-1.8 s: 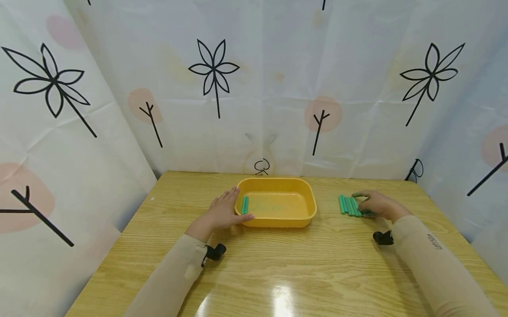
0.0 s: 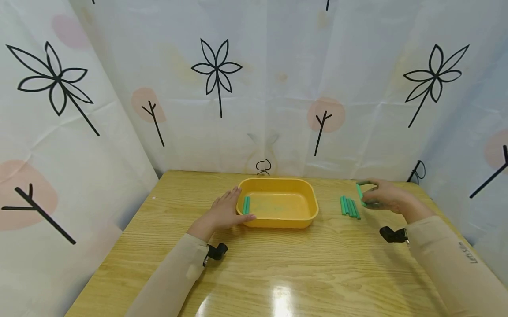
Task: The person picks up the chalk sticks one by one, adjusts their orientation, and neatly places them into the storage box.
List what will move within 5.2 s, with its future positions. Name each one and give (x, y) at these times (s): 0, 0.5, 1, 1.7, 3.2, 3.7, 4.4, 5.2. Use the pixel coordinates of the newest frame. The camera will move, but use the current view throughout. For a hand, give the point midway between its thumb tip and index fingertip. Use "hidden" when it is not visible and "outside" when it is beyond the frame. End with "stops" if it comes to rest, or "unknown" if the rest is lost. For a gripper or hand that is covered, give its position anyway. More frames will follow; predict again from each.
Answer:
green chalk stick: (361, 195) (346, 181) (320, 171) (285, 176) (259, 204) (250, 205) stops
right hand: (359, 190) (345, 177) (320, 167) (284, 172) (257, 201) (258, 201) (270, 189) (303, 177)

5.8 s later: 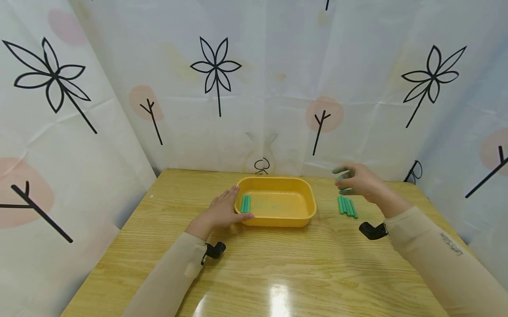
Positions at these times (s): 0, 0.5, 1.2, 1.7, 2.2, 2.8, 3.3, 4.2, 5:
green chalk stick: (353, 209) (353, 209) (353, 209) (353, 209) (354, 209) (357, 211) (355, 202) (323, 185) (290, 183)
right hand: (333, 177) (352, 181) (354, 193) (355, 202) (354, 204) (356, 207) (354, 198) (322, 180) (287, 178)

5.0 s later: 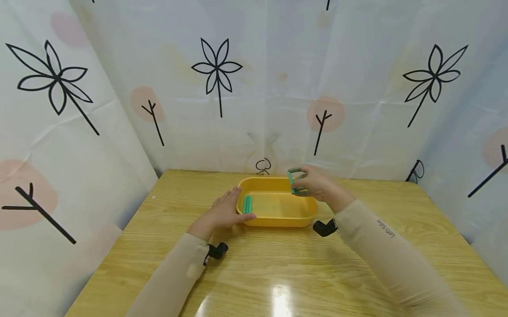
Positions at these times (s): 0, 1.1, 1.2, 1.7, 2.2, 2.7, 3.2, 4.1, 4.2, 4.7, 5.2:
green chalk stick: (291, 183) (264, 201) (263, 201) (261, 204) stops
right hand: (288, 179) (262, 197) (261, 198) (258, 201) (262, 202) (270, 196) (284, 187) (327, 176) (332, 176) (346, 184) (354, 195)

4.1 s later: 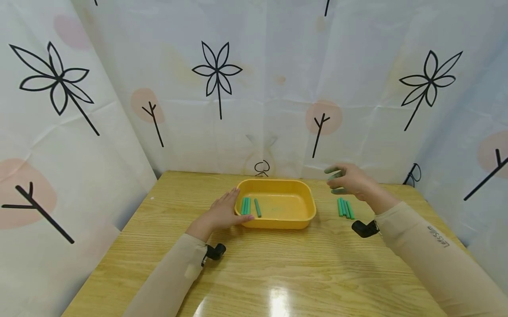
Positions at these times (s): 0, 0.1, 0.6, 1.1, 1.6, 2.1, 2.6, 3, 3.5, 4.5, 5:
green chalk stick: (351, 210) (351, 210) (351, 210) (351, 210) (351, 210) (351, 210) (352, 211) (353, 204) (339, 190) (292, 183) (278, 188)
right hand: (325, 177) (330, 177) (344, 185) (351, 197) (352, 203) (351, 206) (351, 208) (352, 199) (336, 185) (289, 179) (276, 185)

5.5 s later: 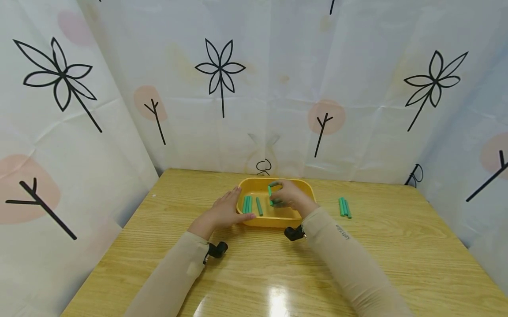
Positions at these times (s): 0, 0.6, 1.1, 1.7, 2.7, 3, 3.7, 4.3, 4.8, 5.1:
green chalk stick: (271, 195) (265, 204) stops
right hand: (268, 192) (263, 201) (264, 201) (271, 194) (296, 181) (308, 177) (340, 178) (353, 190) (352, 199) (350, 203)

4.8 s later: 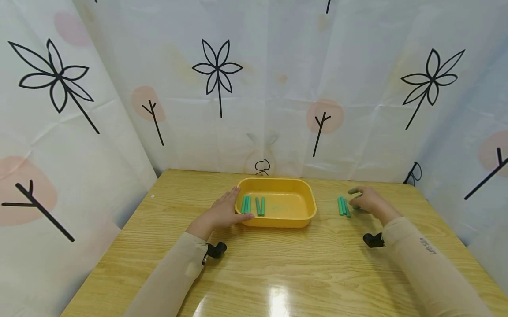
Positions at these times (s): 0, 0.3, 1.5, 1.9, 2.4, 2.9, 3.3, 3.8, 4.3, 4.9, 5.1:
green chalk stick: (347, 209) (347, 209) (350, 213) (350, 207) (342, 194) (320, 181) (299, 178) (280, 181) (272, 189) (269, 202) (268, 203)
right hand: (350, 198) (349, 202) (349, 209) (348, 202) (338, 189) (317, 177) (296, 172) (277, 176) (269, 185) (267, 199) (266, 200)

